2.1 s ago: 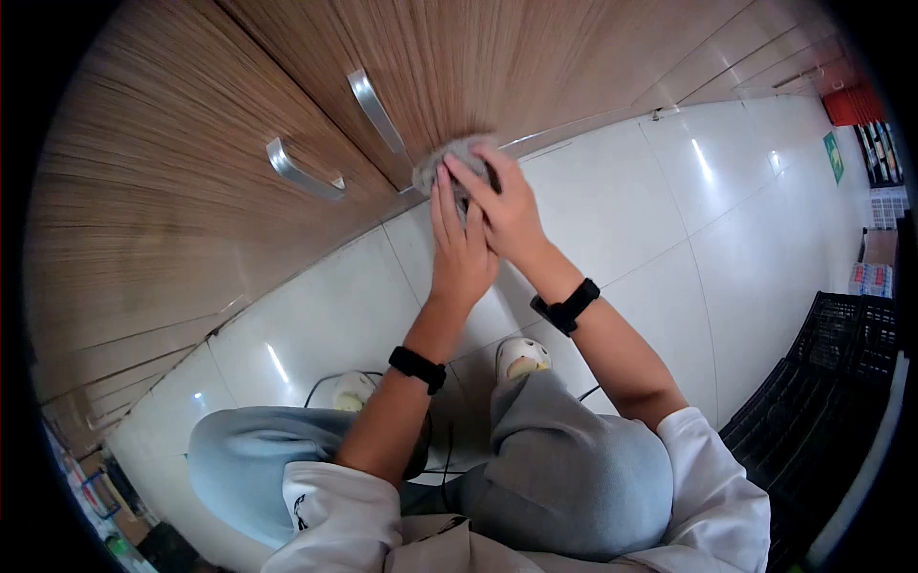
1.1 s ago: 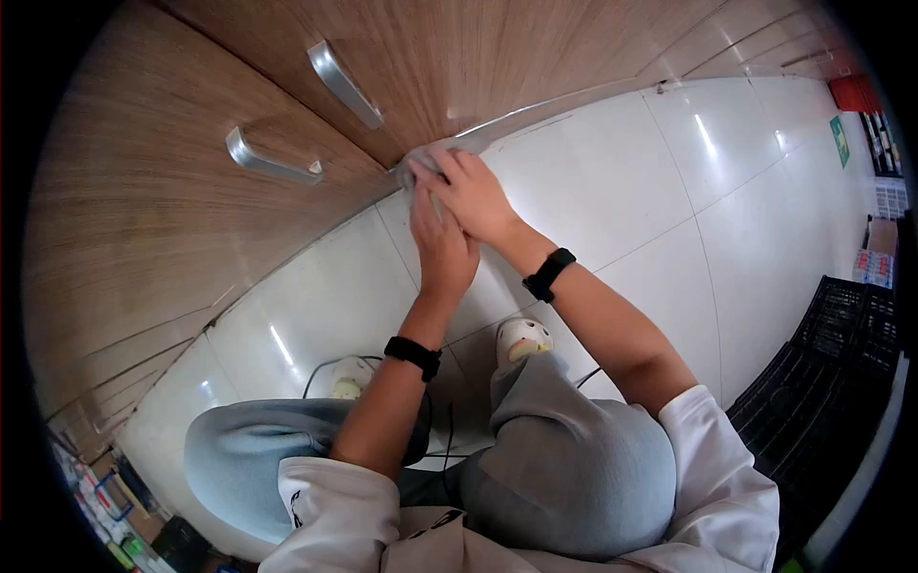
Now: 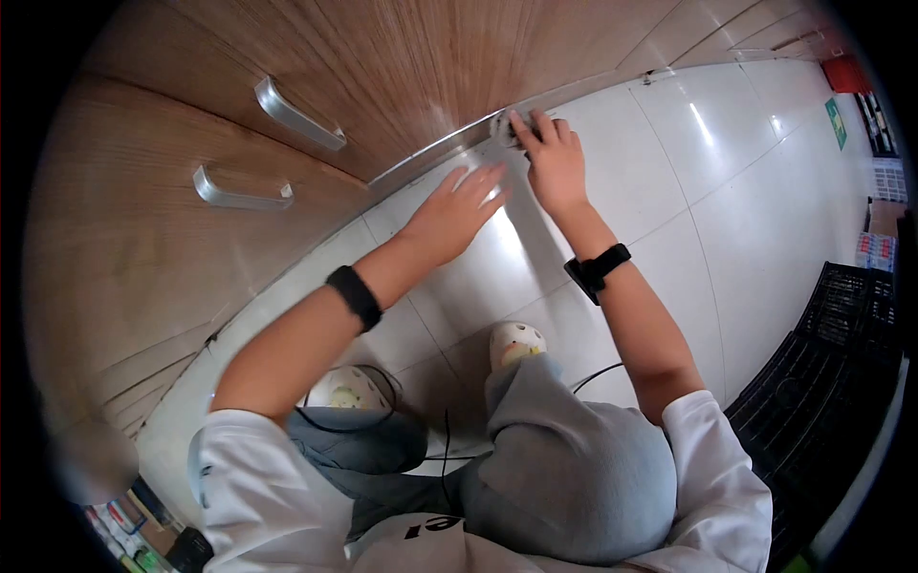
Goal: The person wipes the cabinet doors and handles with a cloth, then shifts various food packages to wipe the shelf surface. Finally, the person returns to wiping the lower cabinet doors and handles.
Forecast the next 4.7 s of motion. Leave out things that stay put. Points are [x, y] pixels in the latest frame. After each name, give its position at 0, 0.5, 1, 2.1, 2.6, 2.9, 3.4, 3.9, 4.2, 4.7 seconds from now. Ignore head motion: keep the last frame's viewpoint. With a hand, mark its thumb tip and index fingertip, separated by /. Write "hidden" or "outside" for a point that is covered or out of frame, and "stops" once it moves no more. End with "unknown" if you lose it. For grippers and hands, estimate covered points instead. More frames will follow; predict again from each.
gray cleaning cloth: [514, 132] [595, 169] [492, 189] [446, 157] [398, 184] [461, 148] [359, 218] [447, 156] [558, 103] [627, 136]
left hand: [468, 210]/[502, 180] [296, 304]/[311, 294] [385, 261]/[418, 227] [412, 226]/[432, 170] [383, 251]/[386, 203] [419, 221]/[439, 173] [387, 282]/[382, 254] [422, 228]/[437, 180] [458, 227]/[487, 187] [357, 267]/[380, 242]
right hand: [536, 149]/[514, 112] [617, 183]/[602, 145] [502, 174]/[496, 142] [442, 171]/[473, 136] [395, 207]/[423, 164] [455, 163]/[482, 133] [364, 244]/[372, 209] [449, 167]/[467, 138] [560, 101]/[576, 90] [640, 127]/[634, 109]

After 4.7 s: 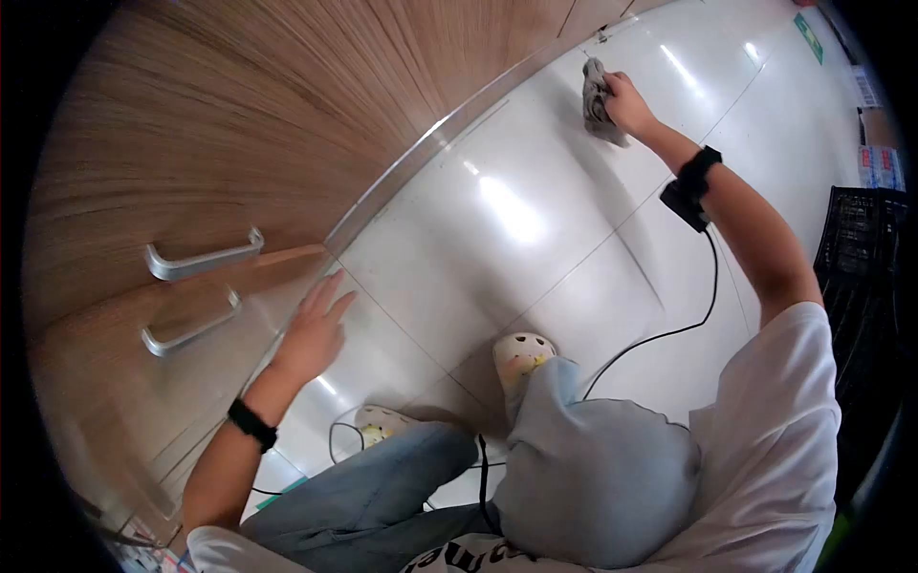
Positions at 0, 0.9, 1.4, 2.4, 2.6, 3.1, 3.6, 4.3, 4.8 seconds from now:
gray cleaning cloth: [597, 103] [777, 232] [590, 147] hidden outside outside outside outside hidden
left hand: [334, 325]/[350, 294] [360, 322]/[375, 292] [466, 253]/[479, 188] unknown
right hand: [608, 91]/[598, 70] [771, 232]/[774, 205] [592, 211]/[562, 155] unknown

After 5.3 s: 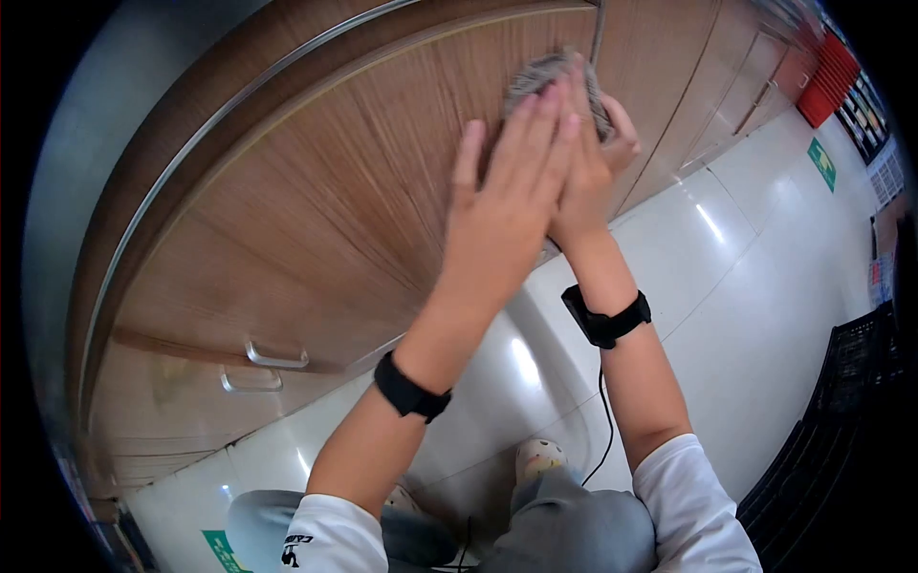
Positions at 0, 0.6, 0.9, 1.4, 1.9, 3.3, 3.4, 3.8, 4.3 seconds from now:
gray cleaning cloth: [554, 97] [510, 158] [545, 124] [521, 249] [519, 207] [615, 275] [606, 290] [665, 348] hidden
left hand: [529, 180]/[559, 115] [502, 238]/[515, 169] [524, 204]/[551, 137] [515, 295]/[527, 256] [510, 260]/[528, 220] [524, 408]/[564, 391] [552, 412]/[581, 393] [484, 468]/[490, 459] unknown
right hand: [529, 135]/[536, 84] [499, 188]/[507, 134] [523, 147]/[544, 100] [511, 263]/[517, 239] [509, 219]/[516, 189] [634, 253]/[616, 239] [627, 265]/[607, 256] [665, 296]/[656, 308] unknown

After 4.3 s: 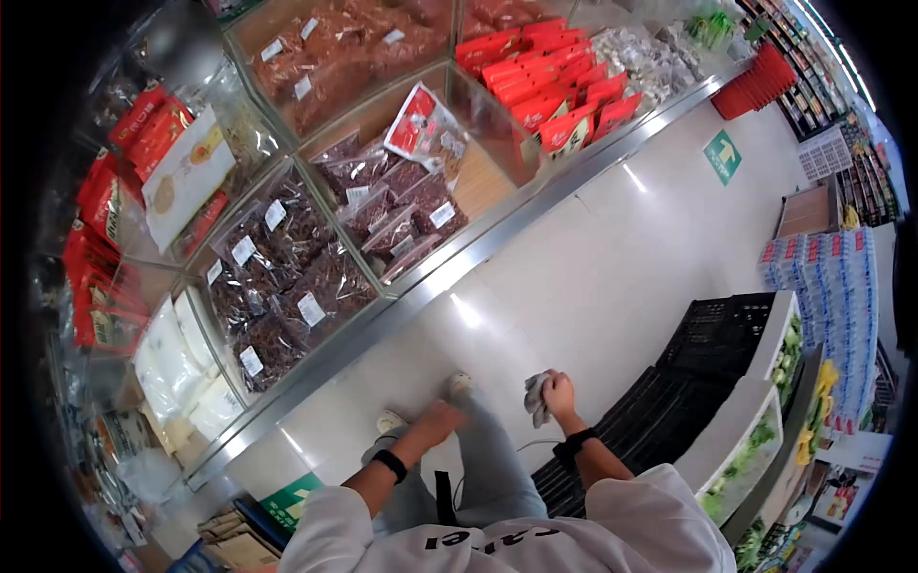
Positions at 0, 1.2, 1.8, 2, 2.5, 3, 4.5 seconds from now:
gray cleaning cloth: [536, 397] [637, 131] [672, 77] [646, 47] [610, 24] [663, 46] [787, 92]
left hand: [451, 421]/[460, 418] [543, 170]/[544, 162] [606, 84]/[600, 78] [604, 68]/[595, 59] [599, 59]/[590, 51] [640, 61]/[632, 56] [762, 66]/[762, 65]
right hand: [547, 378]/[542, 375] [644, 120]/[632, 109] [677, 77]/[669, 61] [654, 49]/[645, 30] [612, 15]/[603, 6] [658, 38]/[651, 32] [787, 87]/[785, 84]

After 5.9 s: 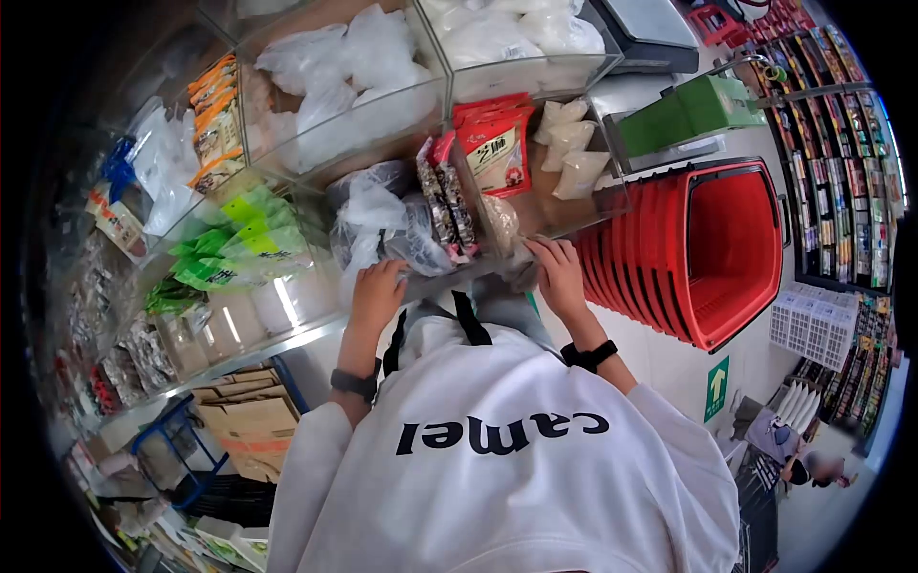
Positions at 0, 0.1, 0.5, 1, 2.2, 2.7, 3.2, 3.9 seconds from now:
gray cleaning cloth: [522, 264] [548, 248] [601, 216] [615, 181] [508, 34] [509, 34] [478, 62] [434, 191]
left hand: [402, 280]/[403, 262] [414, 269]/[413, 252] [440, 232]/[437, 218] [489, 200]/[481, 201] [492, 100]/[471, 56] [503, 101]/[488, 55] [497, 125]/[488, 84] [468, 239]/[428, 212]
right hand: [541, 263]/[528, 239] [566, 248]/[556, 224] [623, 222]/[616, 192] [639, 179]/[630, 153] [523, 53]/[518, 29] [518, 43]/[521, 18] [492, 79]/[480, 42] [455, 188]/[438, 182]

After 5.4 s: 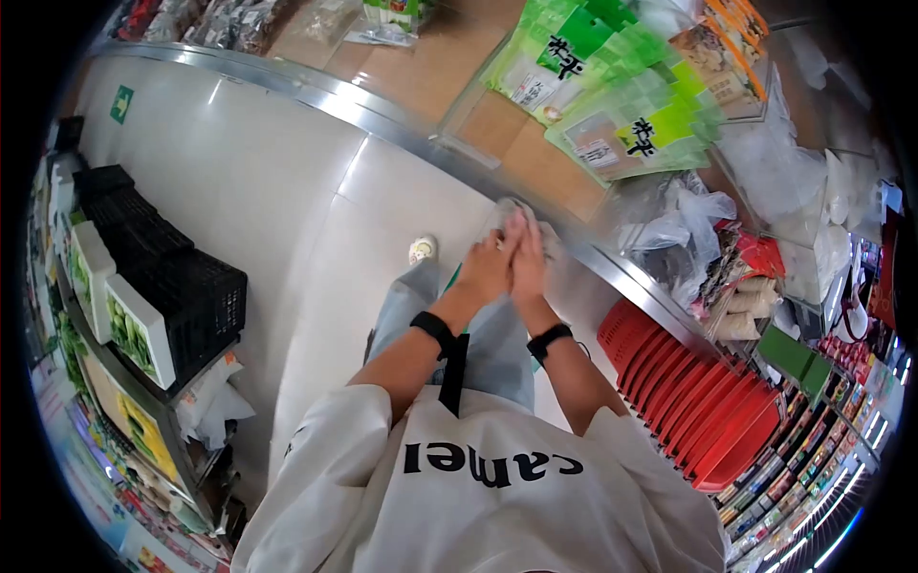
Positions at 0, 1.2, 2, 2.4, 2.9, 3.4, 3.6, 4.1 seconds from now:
gray cleaning cloth: [525, 229] [456, 179] [637, 315] [584, 351] [537, 330] [506, 264] [489, 244] [510, 242]
left hand: [504, 263]/[516, 218] [437, 207]/[447, 170] [608, 328]/[627, 301] [452, 320]/[455, 304] [375, 330]/[374, 318] [453, 256]/[462, 246] [468, 227]/[477, 223] [495, 214]/[502, 214]
right hand: [510, 242]/[518, 211] [455, 200]/[453, 172] [636, 326]/[644, 303] [596, 350]/[600, 331] [545, 335]/[533, 318] [517, 271]/[502, 259] [499, 252]/[488, 242] [513, 250]/[505, 245]

